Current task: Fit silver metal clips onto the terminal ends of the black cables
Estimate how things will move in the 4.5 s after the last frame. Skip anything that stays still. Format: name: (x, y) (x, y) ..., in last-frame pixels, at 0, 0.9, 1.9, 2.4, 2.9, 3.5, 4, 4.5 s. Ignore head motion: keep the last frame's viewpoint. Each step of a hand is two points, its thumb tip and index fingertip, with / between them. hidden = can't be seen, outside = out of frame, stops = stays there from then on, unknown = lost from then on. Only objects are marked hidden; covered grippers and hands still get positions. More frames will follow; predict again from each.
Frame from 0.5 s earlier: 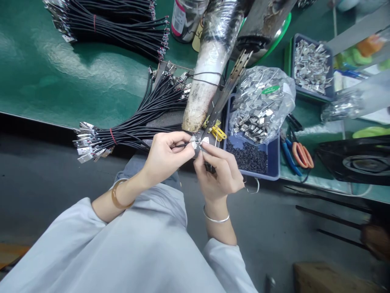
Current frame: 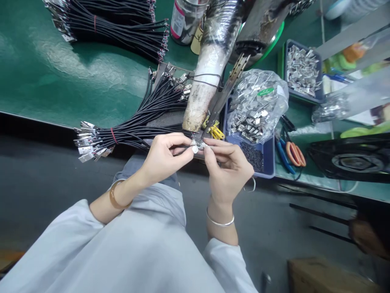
black cable: (180, 146) (181, 142) (181, 143) (181, 145) (181, 143) (181, 143) (181, 147) (173, 163)
silver metal clip: (200, 146) (201, 143) (201, 144) (200, 144) (200, 142) (200, 142) (201, 148) (197, 174)
left hand: (195, 149)/(196, 155) (196, 145)/(200, 150) (193, 146)/(198, 149) (194, 148)/(197, 153) (195, 144)/(201, 148) (195, 144)/(200, 149) (197, 152)/(200, 155) (191, 174)/(187, 174)
right hand: (205, 148)/(204, 151) (200, 148)/(203, 154) (202, 149)/(204, 156) (202, 147)/(205, 153) (200, 145)/(201, 150) (201, 143)/(201, 151) (201, 153)/(201, 160) (251, 158)/(250, 161)

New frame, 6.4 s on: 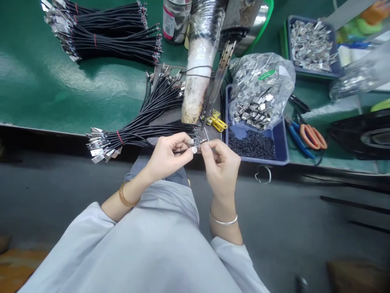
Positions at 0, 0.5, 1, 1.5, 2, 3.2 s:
black cable: (182, 147) (184, 152) (183, 148) (185, 142) (186, 143) (188, 141)
silver metal clip: (200, 146) (206, 151) (205, 146) (202, 140) stops
left hand: (195, 151)/(190, 151) (199, 154)/(194, 158) (196, 148)/(200, 151) (197, 140)/(202, 145) (195, 143)/(199, 144) (194, 140)/(200, 145)
right hand: (203, 144)/(200, 154) (210, 142)/(210, 161) (235, 149)/(240, 139) (205, 143)/(207, 147) (205, 142)/(203, 147) (206, 141)/(207, 149)

